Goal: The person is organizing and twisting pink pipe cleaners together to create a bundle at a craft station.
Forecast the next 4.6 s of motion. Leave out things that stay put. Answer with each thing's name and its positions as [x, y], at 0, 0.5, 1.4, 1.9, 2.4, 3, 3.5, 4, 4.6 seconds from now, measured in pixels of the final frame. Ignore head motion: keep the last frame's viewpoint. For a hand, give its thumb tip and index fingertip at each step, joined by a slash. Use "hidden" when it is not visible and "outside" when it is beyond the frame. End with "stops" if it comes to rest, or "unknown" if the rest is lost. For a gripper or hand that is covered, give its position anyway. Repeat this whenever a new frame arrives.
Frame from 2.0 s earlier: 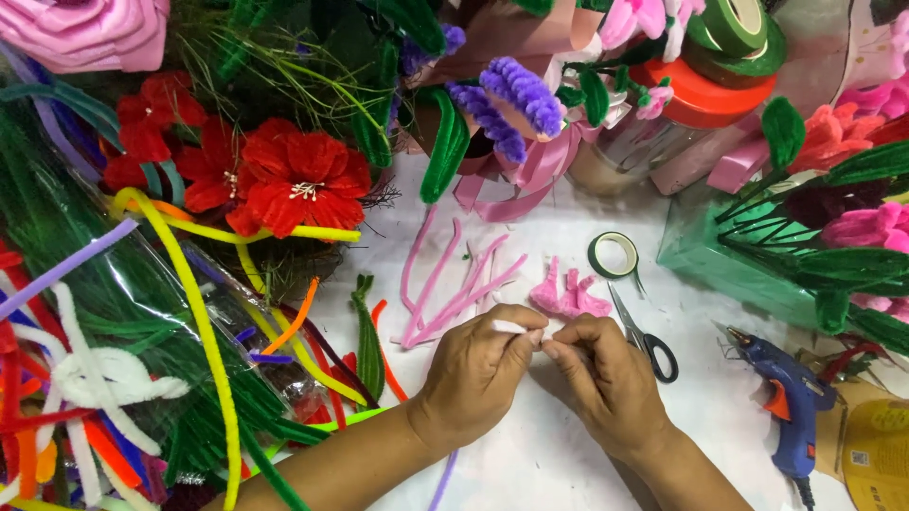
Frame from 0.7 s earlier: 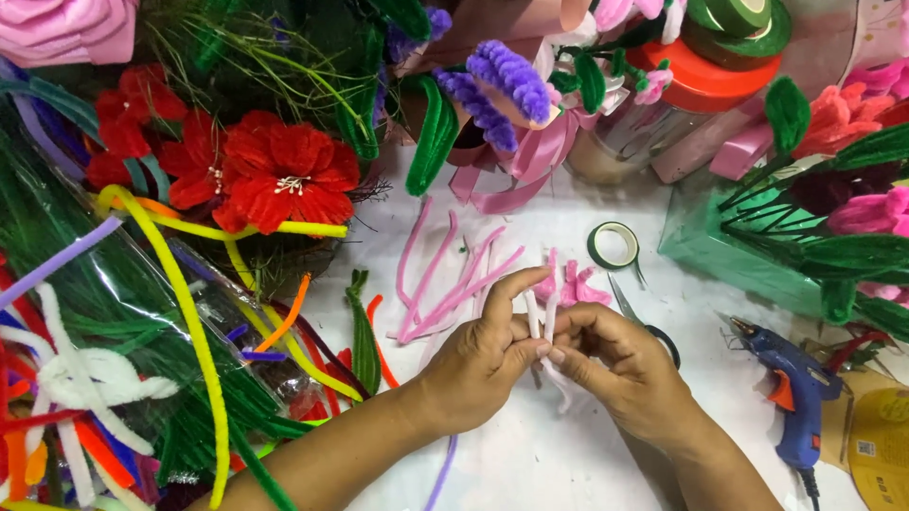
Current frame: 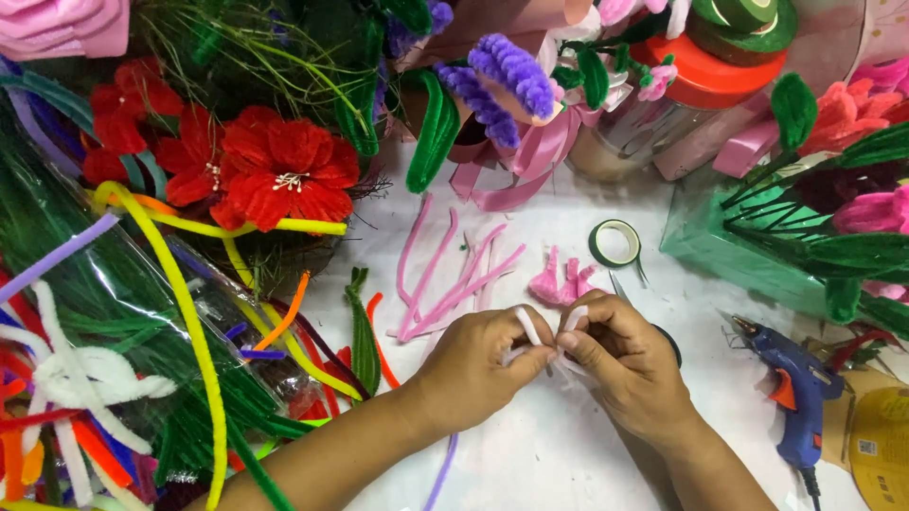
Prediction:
pale pink pipe cleaner bundle: [551, 342] [556, 358] [518, 285] [537, 324] [532, 295] [521, 304] [538, 348] [543, 344] [538, 340]
left hand: [550, 352]/[546, 355] [549, 357]/[549, 352] [506, 276]/[516, 277] [545, 325]/[557, 305] [523, 300]/[520, 300] [531, 317]/[528, 297] [535, 345]/[541, 346] [545, 343]/[541, 335] [536, 343]/[537, 334]
right hand: [565, 338]/[571, 337] [565, 333]/[576, 335] [570, 346]/[576, 351] [564, 338]/[568, 329] [593, 320]/[616, 263] [549, 358]/[548, 350] [561, 347]/[559, 352] [570, 362]/[564, 350] [546, 359]/[553, 333]

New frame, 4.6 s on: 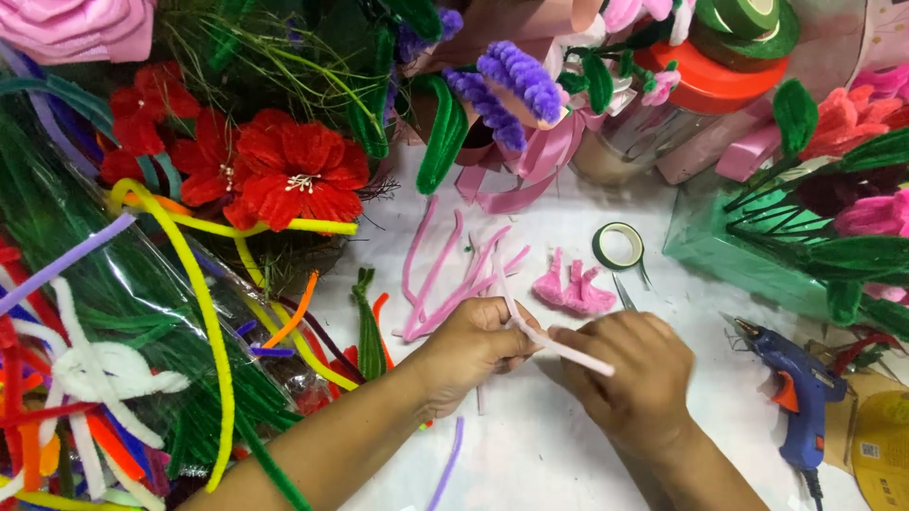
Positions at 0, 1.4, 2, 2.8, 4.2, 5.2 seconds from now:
pale pink pipe cleaner bundle: [541, 341] [532, 322] [546, 343] [560, 323] [562, 345] [565, 353]
left hand: [539, 343]/[540, 335] [537, 311]/[527, 311] [548, 332]/[542, 337] [541, 319]/[536, 336] [565, 355]/[553, 346] [571, 367]/[576, 361]
right hand: [549, 359]/[557, 334] [572, 320]/[566, 283] [628, 295]/[601, 291] [617, 314]/[610, 313] [577, 334]/[577, 304] [574, 339]/[582, 353]

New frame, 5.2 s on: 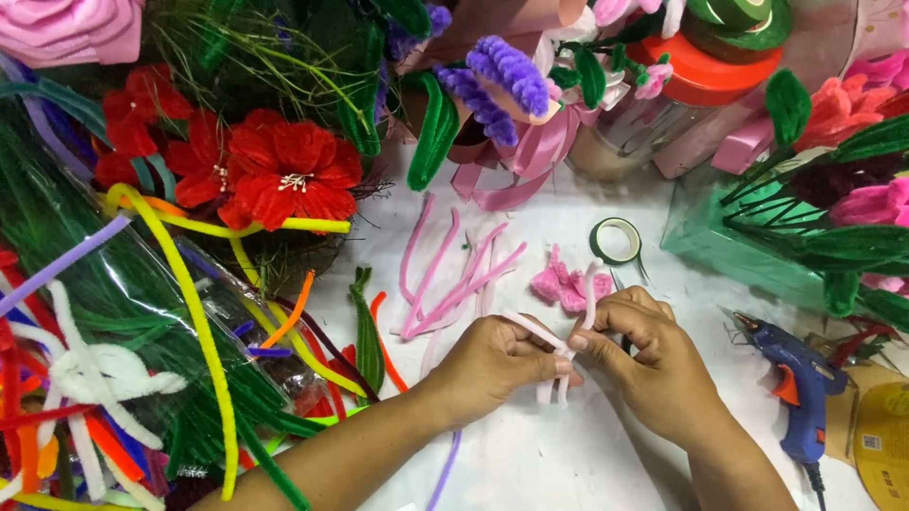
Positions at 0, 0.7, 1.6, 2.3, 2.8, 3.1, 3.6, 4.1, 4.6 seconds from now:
pale pink pipe cleaner bundle: [564, 351] [557, 346] [547, 329] [542, 332] [531, 333] [530, 343] [553, 338] [547, 326] [542, 322]
left hand: [570, 365]/[575, 359] [564, 357]/[560, 350] [554, 331]/[549, 337] [549, 334]/[539, 352] [547, 330]/[533, 336] [549, 335]/[541, 339] [555, 343]/[559, 353] [549, 329]/[553, 333] [545, 327]/[546, 334]
right hand: [573, 337]/[581, 350] [565, 344]/[577, 363] [572, 333]/[567, 323] [564, 325]/[550, 329] [556, 340]/[549, 314] [565, 347]/[557, 341] [557, 351]/[560, 339] [563, 338]/[586, 320] [559, 332]/[561, 305]

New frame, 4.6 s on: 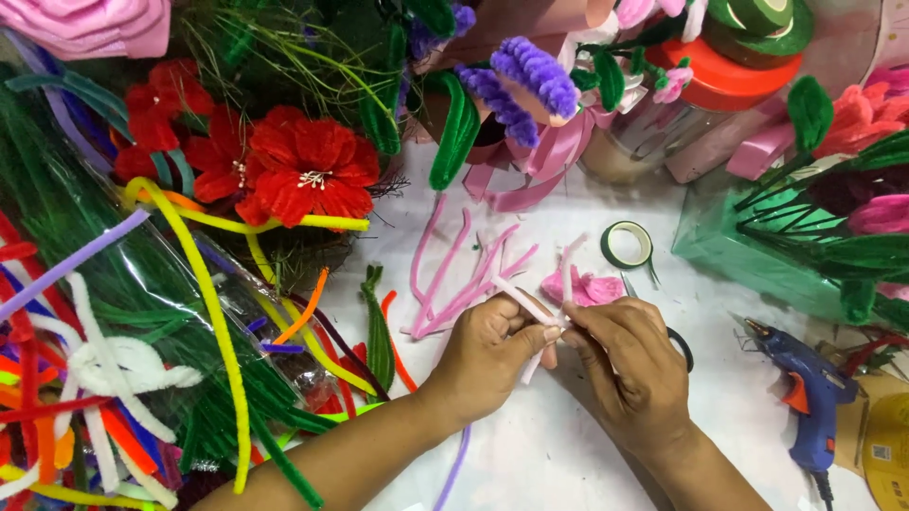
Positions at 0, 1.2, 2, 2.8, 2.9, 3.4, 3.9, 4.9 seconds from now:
pale pink pipe cleaner bundle: [554, 324] [559, 329] [561, 330] [572, 341] [572, 339] [560, 325] [570, 327] [479, 247]
left hand: [556, 328]/[557, 335] [560, 335]/[552, 334] [563, 337]/[568, 344] [570, 359]/[546, 379] [563, 357]/[564, 378] [555, 335]/[560, 353] [567, 337]/[570, 364] [481, 266]/[496, 286]
right hand: [571, 334]/[573, 307] [573, 330]/[562, 328] [579, 327]/[570, 332] [585, 323]/[578, 338] [585, 319]/[582, 339] [578, 331]/[570, 337] [576, 334]/[569, 342] [512, 359]/[488, 351]

